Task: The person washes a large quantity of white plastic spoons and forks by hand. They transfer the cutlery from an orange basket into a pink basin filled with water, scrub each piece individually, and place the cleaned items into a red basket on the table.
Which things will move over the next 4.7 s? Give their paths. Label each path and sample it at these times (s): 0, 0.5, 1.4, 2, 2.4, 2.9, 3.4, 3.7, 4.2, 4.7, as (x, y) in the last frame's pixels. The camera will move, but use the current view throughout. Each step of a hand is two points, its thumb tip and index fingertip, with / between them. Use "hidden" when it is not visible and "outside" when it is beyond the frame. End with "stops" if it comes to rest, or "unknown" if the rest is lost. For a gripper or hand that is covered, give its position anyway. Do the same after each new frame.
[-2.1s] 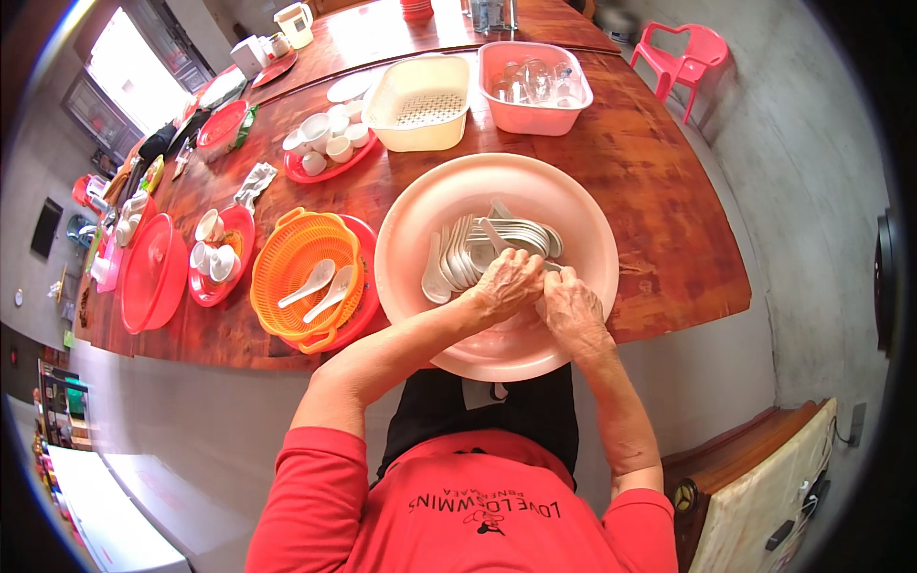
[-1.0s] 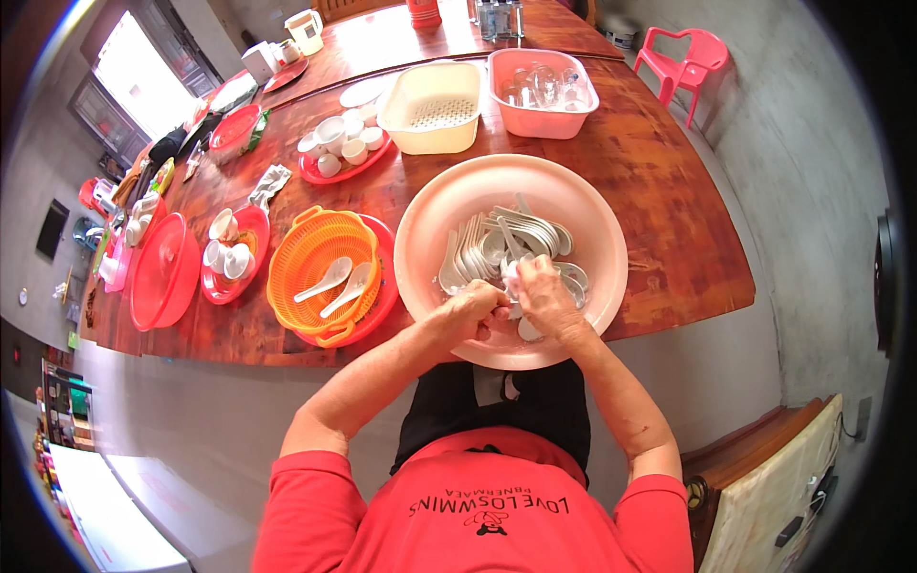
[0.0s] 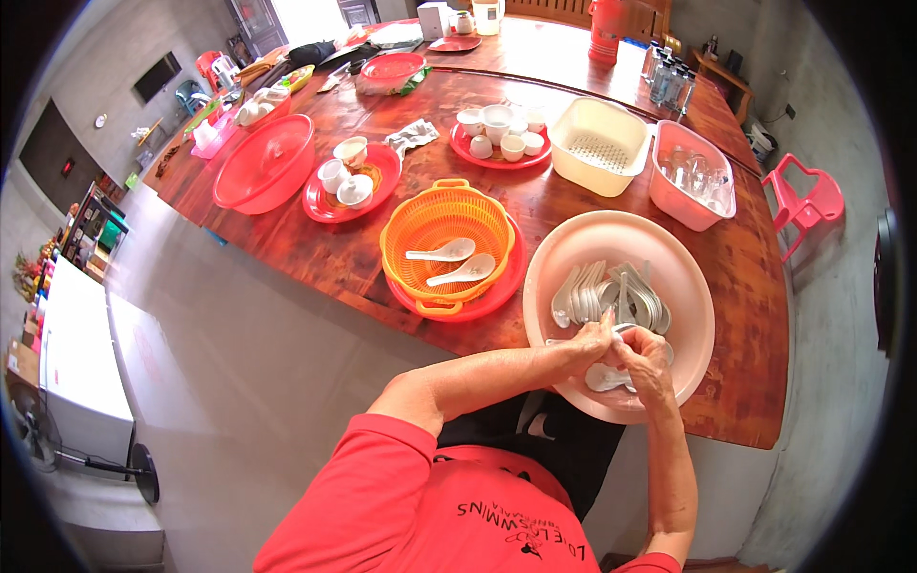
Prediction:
small pink-white scrubbing cloth: (619, 335) (610, 356) (619, 309) (652, 301) (634, 294) (607, 284) (592, 366) (630, 291) (618, 322) (607, 351)
white plastic soup spoon: (605, 334) (619, 300) (627, 294) (637, 328) (606, 296) (598, 320) (611, 296) (612, 312) (641, 336) (494, 226)
left hand: (612, 306)/(614, 345) (612, 308)/(614, 305) (609, 293)/(616, 300) (628, 330)/(627, 310) (588, 279)/(602, 299) (592, 274)/(622, 288) (596, 274)/(611, 290) (600, 279)/(622, 297) (624, 336)/(630, 322) (485, 243)/(482, 235)
right hand: (612, 340)/(615, 347) (622, 358)/(623, 350) (609, 325)/(618, 315) (660, 296)/(655, 298) (611, 356)/(614, 353) (607, 298)/(611, 292) (596, 367)/(600, 365) (630, 303)/(633, 300) (600, 374)/(601, 370) (611, 361)/(614, 353)

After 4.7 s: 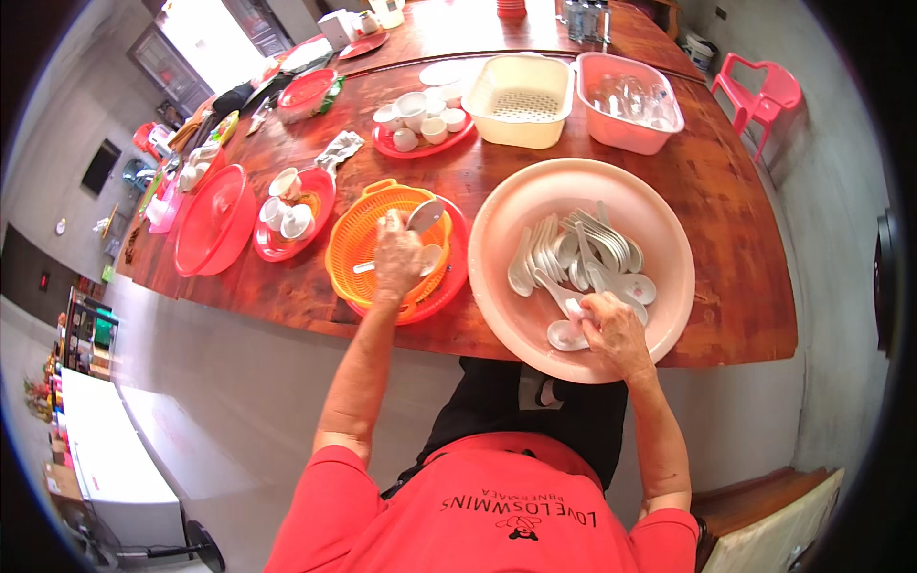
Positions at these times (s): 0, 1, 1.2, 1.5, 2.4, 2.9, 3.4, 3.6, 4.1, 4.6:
small pink-white scrubbing cloth: (577, 308) (611, 284) (622, 280) (611, 290) (567, 238) (561, 305) (545, 247) (542, 280) (546, 257) (545, 262)
white plastic soup spoon: (421, 219) (412, 258) stops
white plastic soup spoon: hidden (577, 310) (579, 300) (560, 253) (562, 249) (555, 238) (550, 227) (544, 241) (548, 244) (533, 245)
left hand: (421, 237)/(417, 230) (559, 306)/(561, 299) (568, 308)/(567, 299) (558, 256)/(561, 257) (572, 256)/(578, 256) (546, 236)/(556, 233) (535, 230)/(555, 230) (530, 229)/(550, 234) (533, 236)/(563, 243) (515, 228)/(539, 235)
right hand: (584, 317)/(585, 308) (613, 292)/(620, 281) (620, 287)/(627, 277) (610, 294)/(611, 292) (583, 245)/(581, 226) (569, 302)/(572, 298) (551, 255)/(551, 239) (558, 277)/(555, 266) (548, 264)/(550, 260) (580, 309)/(588, 305)

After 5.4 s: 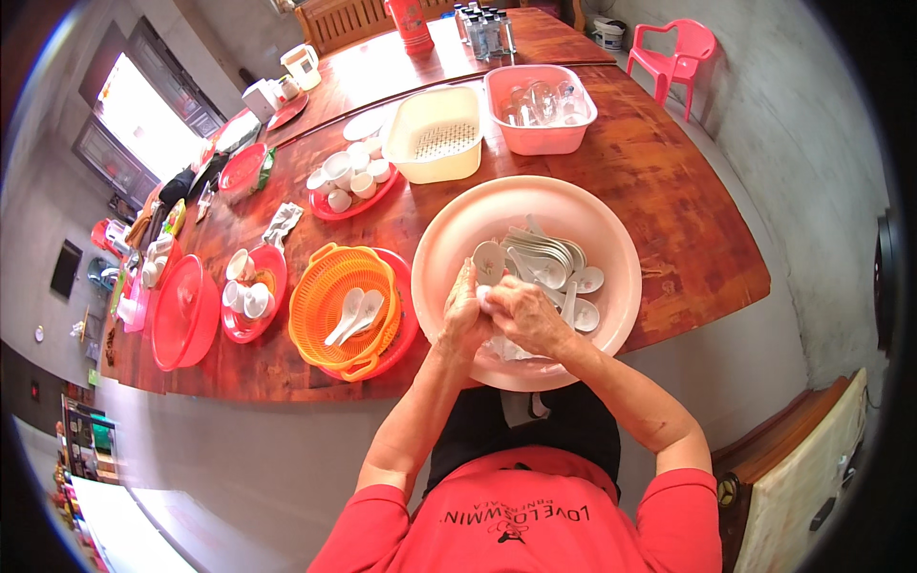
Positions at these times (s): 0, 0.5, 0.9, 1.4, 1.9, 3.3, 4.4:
small pink-white scrubbing cloth: (484, 295) (497, 270) (507, 338) (518, 331) (531, 303) (521, 323) (519, 265)
white plastic soup spoon: (487, 269) (487, 269) (484, 257) (368, 263) (365, 310) (367, 326) (367, 326)
white plastic soup spoon: (513, 350) (513, 350) (513, 350) (513, 350) (513, 350) (489, 296) (484, 277)
left hand: (463, 262)/(490, 262) (482, 260)/(487, 244) (495, 267)/(495, 248) (376, 270)/(375, 262) (353, 315)/(351, 306) (490, 283)/(476, 277) (487, 269)/(499, 265)
right hand: (490, 311)/(486, 307) (500, 276)/(498, 264) (520, 334)/(517, 325) (533, 326)/(532, 318) (546, 304)/(546, 294) (528, 322)/(524, 314) (532, 268)/(534, 254)

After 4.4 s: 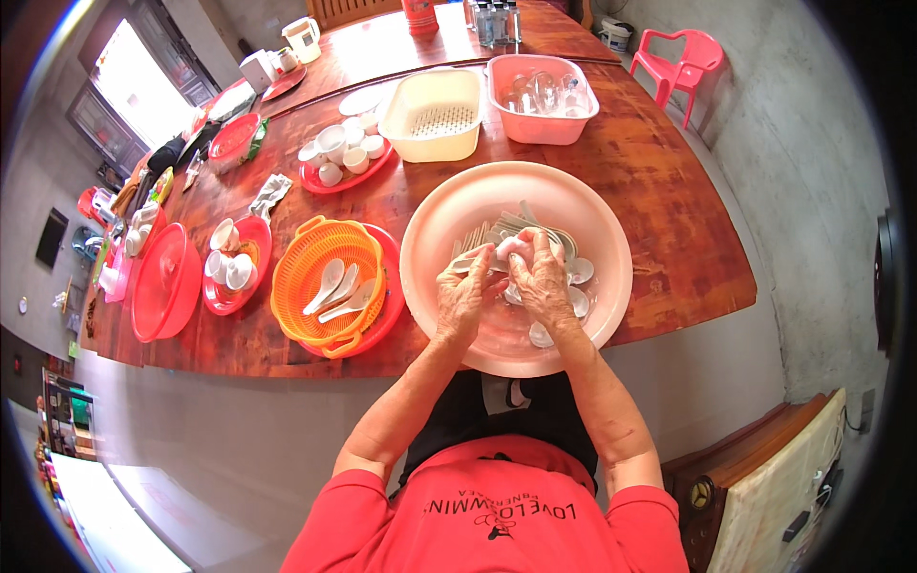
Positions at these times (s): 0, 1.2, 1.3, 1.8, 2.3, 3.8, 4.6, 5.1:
small pink-white scrubbing cloth: (513, 251) (508, 271) (506, 258) (505, 278) (504, 295) (501, 224) (480, 230) (492, 250)
white plastic soup spoon: (477, 259) (512, 251) (511, 244) (497, 235) (468, 245) (497, 255) (483, 272) (474, 268)
left hand: (481, 251)/(492, 249) (496, 252)/(501, 273) (500, 253)/(503, 274) (480, 241)/(496, 256) (470, 244)/(477, 241) (480, 232)/(507, 239) (468, 229)/(488, 225) (455, 225)/(481, 231)
right hand: (525, 255)/(528, 241) (510, 277)/(506, 268) (513, 260)/(511, 252) (497, 254)/(502, 252) (503, 294)/(509, 291) (511, 231)/(515, 220) (494, 235)/(493, 220) (501, 252)/(505, 245)

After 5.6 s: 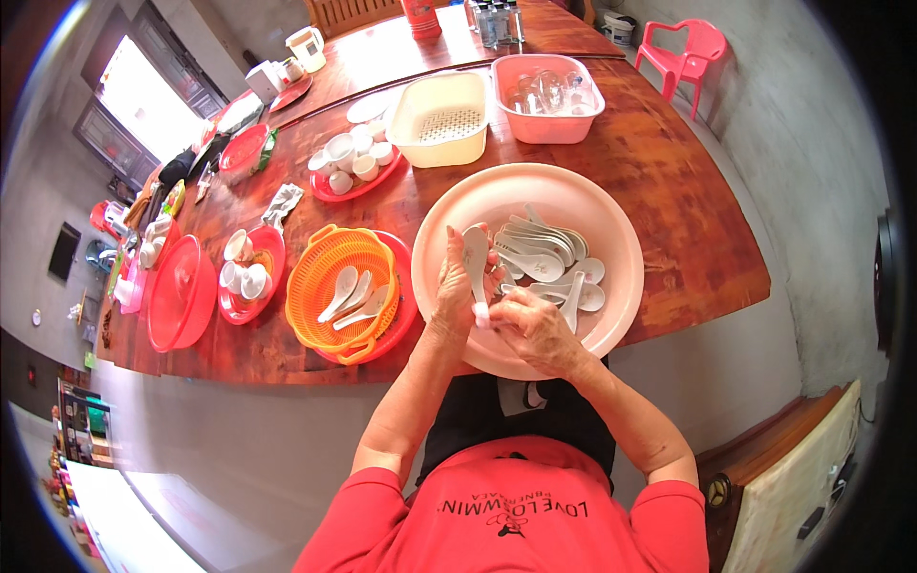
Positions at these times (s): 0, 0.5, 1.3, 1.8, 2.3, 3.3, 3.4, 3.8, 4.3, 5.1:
small pink-white scrubbing cloth: (483, 314) (489, 269) (522, 302) (563, 268) (582, 262) (521, 245) (514, 269) (501, 330) (493, 225) (507, 325)
white plastic soup spoon: (476, 261) (480, 262) (344, 263) (349, 275) (355, 290) stops
white plastic soup spoon: hidden hidden hidden hidden hidden (519, 268) (515, 249) (488, 244) (498, 245) (487, 250)
left hand: (449, 229)/(484, 228) (456, 229)/(493, 226) (364, 258)/(355, 259) (406, 242)/(395, 231) (521, 300)/(523, 293) (523, 285)/(527, 271) (516, 278)/(520, 263) (488, 259)/(487, 248) (501, 263)/(506, 254) (480, 248)/(484, 248)
right hand: (502, 320)/(491, 315) (492, 281)/(493, 283) (533, 312)/(534, 303) (564, 279)/(561, 275) (582, 272)/(579, 264) (537, 266)/(529, 242) (528, 292)/(521, 271) (516, 325)/(519, 321) (507, 229)/(512, 222) (506, 326)/(505, 320)

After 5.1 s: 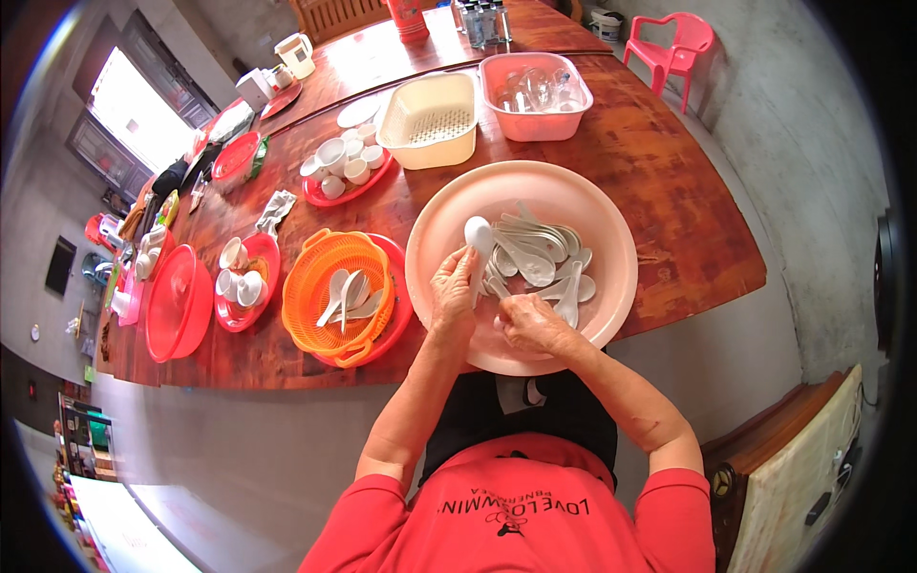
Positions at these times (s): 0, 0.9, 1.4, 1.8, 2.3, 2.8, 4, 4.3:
small pink-white scrubbing cloth: (502, 324) (484, 233) (488, 265) (472, 256) (480, 264) (481, 254) (529, 309) (498, 246)
white plastic soup spoon: (479, 249) (480, 274) (488, 264) (476, 259) (483, 258) (483, 267) (468, 261) (477, 268)
left hand: (471, 248)/(476, 248) (463, 256)/(490, 251) (471, 260)/(492, 261) (458, 256)/(483, 249) (467, 254)/(495, 251) (486, 266)/(497, 262) (466, 252)/(467, 253) (473, 253)/(481, 264)
right hand: (501, 324)/(500, 318) (487, 241)/(491, 232) (493, 268)/(494, 262) (476, 269)/(472, 257) (488, 281)/(480, 273) (495, 262)/(487, 252) (528, 305)/(532, 301) (497, 244)/(504, 238)

